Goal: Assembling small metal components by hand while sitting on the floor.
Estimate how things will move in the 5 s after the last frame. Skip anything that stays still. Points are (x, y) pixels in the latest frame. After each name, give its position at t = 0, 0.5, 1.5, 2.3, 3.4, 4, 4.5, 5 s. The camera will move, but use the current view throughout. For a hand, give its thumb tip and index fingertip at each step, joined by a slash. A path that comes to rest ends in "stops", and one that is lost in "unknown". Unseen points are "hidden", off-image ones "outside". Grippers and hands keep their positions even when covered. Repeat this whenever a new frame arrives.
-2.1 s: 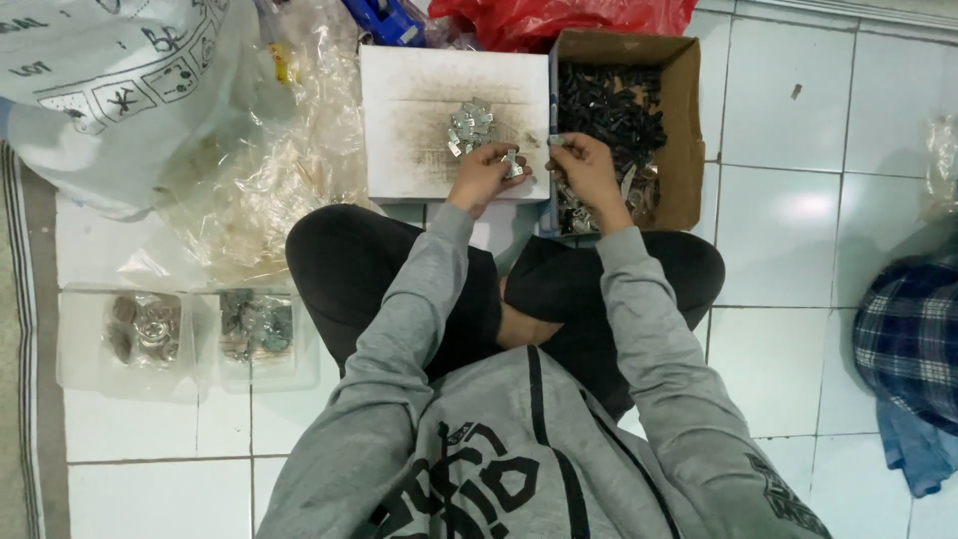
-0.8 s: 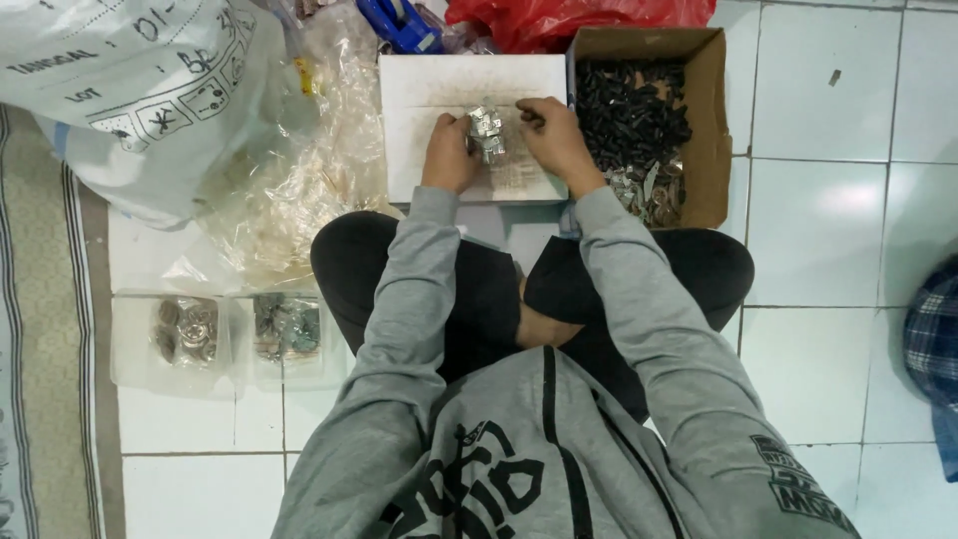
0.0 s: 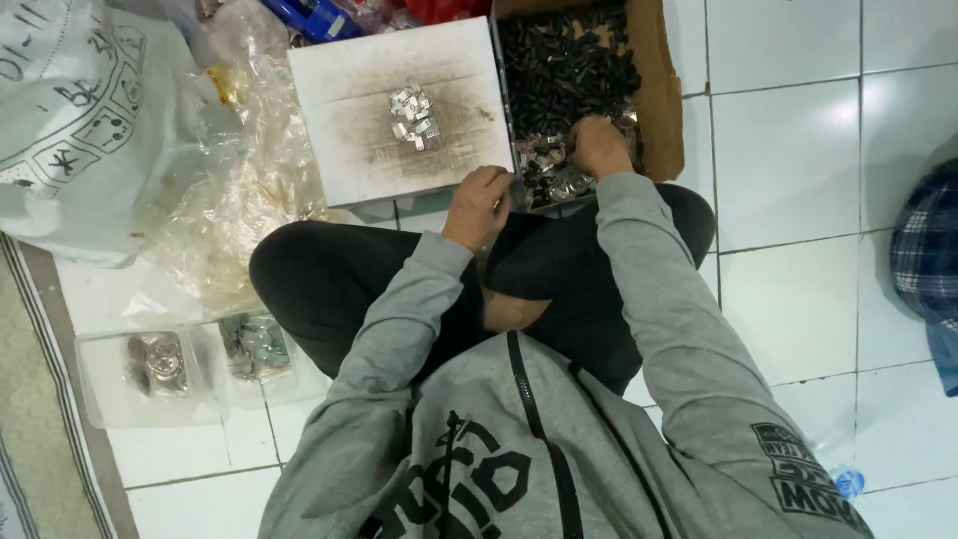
left hand: (506, 187)/(516, 178) (428, 154)/(412, 131) (558, 145)/(563, 146) (550, 135)/(549, 143) (395, 112)/(390, 94) (400, 132)/(407, 111) (407, 128)/(410, 117) (267, 120)/(260, 112)
right hand: (578, 151)/(574, 147) (527, 118)/(534, 112) (592, 148)/(583, 141) (585, 136)/(582, 146) (582, 146)/(585, 137) (574, 108)/(584, 102) (431, 84)/(430, 71) (428, 134)/(438, 86)

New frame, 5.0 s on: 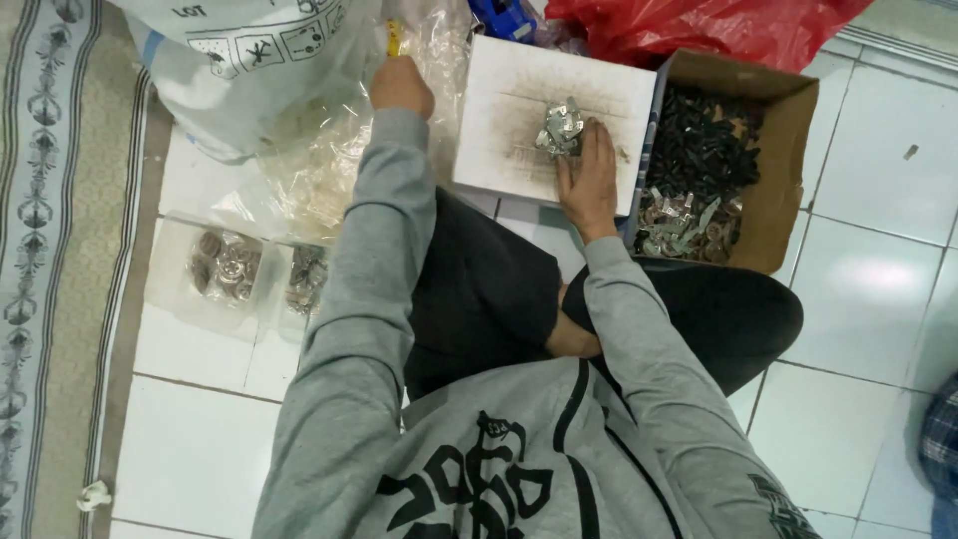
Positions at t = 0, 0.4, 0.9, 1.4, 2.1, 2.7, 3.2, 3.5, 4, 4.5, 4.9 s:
small clear plastic bag: hidden hidden (396, 82) (382, 85) (577, 189) (553, 194) (549, 184) (553, 185) (545, 178) stops
left hand: (412, 89)/(407, 80) (402, 105)/(402, 104) (400, 88)/(386, 90) (362, 64)/(376, 84) (573, 204)/(572, 199) (551, 197)/(550, 189) (549, 188)/(545, 191) (539, 193)/(535, 196) (536, 193)/(532, 199) (558, 199)/(553, 148) (557, 195)/(556, 153)
right hand: (558, 157)/(586, 120) (565, 157)/(592, 121) (567, 161)/(596, 126) (565, 203)/(591, 168) (584, 204)/(586, 192) (564, 198)/(557, 197) (551, 196)/(550, 192) (573, 184)/(566, 187) (558, 184)/(556, 176) (568, 170)/(562, 167) (563, 171)/(564, 166)

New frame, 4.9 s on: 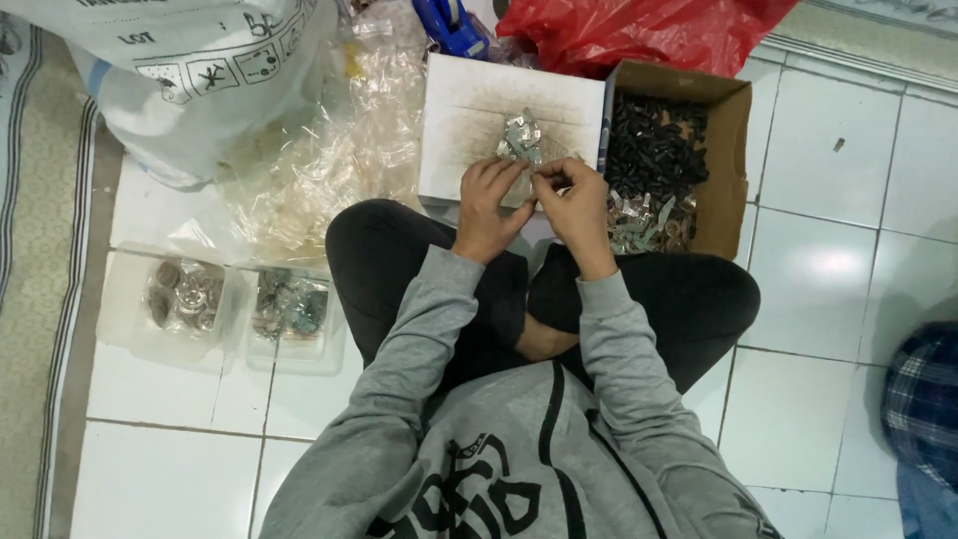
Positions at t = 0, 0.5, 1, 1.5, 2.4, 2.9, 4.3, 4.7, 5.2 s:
small clear plastic bag: (519, 183) (515, 171) (486, 139) (488, 136) (499, 138) (497, 143) (493, 132) (499, 139) (499, 140)
left hand: (532, 201)/(528, 160) (530, 183)/(517, 149) (502, 154)/(485, 115) (505, 148)/(486, 111) (510, 157)/(498, 116) (511, 156)/(500, 119) (506, 144)/(488, 112) (511, 151)/(498, 112) (515, 147)/(501, 116)
right hand: (536, 178)/(536, 173) (543, 161)/(541, 159) (513, 158)/(520, 106) (518, 143)/(515, 128) (527, 133)/(524, 118) (506, 119)/(500, 110) (534, 130)/(535, 115) (513, 138)/(509, 122) (519, 121)/(504, 116)

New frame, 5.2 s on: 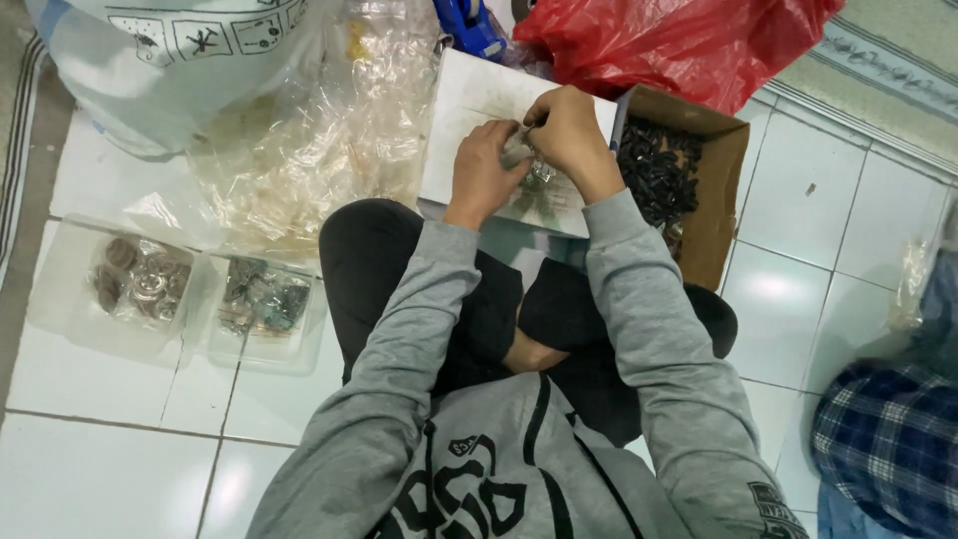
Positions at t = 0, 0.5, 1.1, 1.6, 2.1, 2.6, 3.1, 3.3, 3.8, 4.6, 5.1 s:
small clear plastic bag: (515, 150) (517, 149) (487, 129) (515, 147) (518, 151) (519, 151) (513, 149) (516, 150) (504, 134) (512, 144) (517, 145)
left hand: (531, 160)/(520, 125) (530, 158)/(517, 123) (509, 133)/(487, 101) (533, 155)/(516, 123) (530, 165)/(517, 129) (529, 166)/(518, 126) (526, 165)/(517, 125) (528, 163)/(517, 127) (522, 145)/(503, 110) (528, 156)/(512, 123) (526, 159)/(515, 123)
right hand: (540, 133)/(524, 125) (547, 119)/(541, 106) (494, 168)/(494, 126) (538, 179)/(527, 157) (540, 163)/(535, 148) (557, 135)/(558, 118) (534, 138)/(526, 123) (537, 137)/(525, 121) (517, 198)/(544, 153) (520, 162)/(523, 147) (547, 140)/(557, 125)

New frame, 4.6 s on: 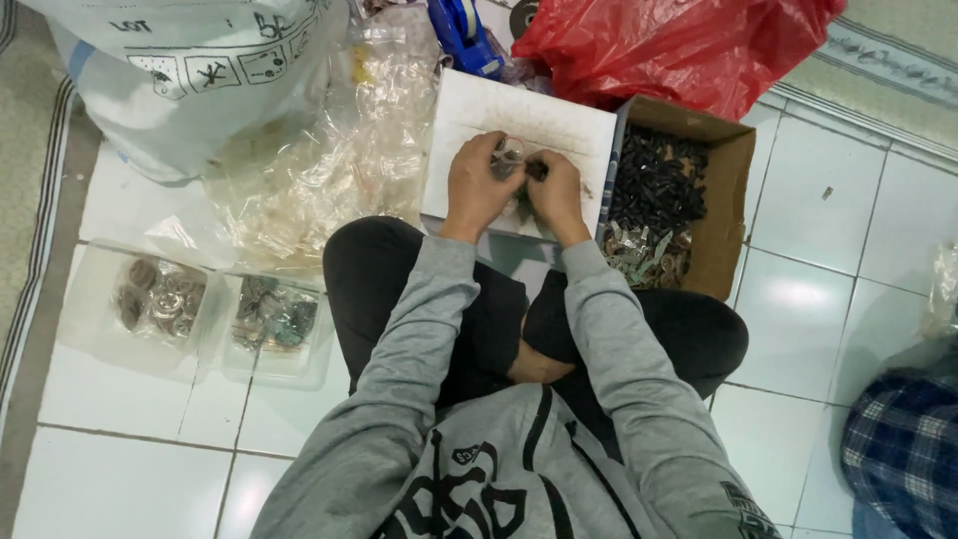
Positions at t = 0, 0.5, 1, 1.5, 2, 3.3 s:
pile of small silver metal plates: (531, 172) (529, 192) (529, 185) (530, 179) (536, 182) (505, 157)
right hand: (520, 174)/(523, 160) (542, 152)/(551, 138) (520, 148)/(513, 135) (529, 196)/(539, 171) (533, 190)/(537, 175) (546, 140)/(545, 127)

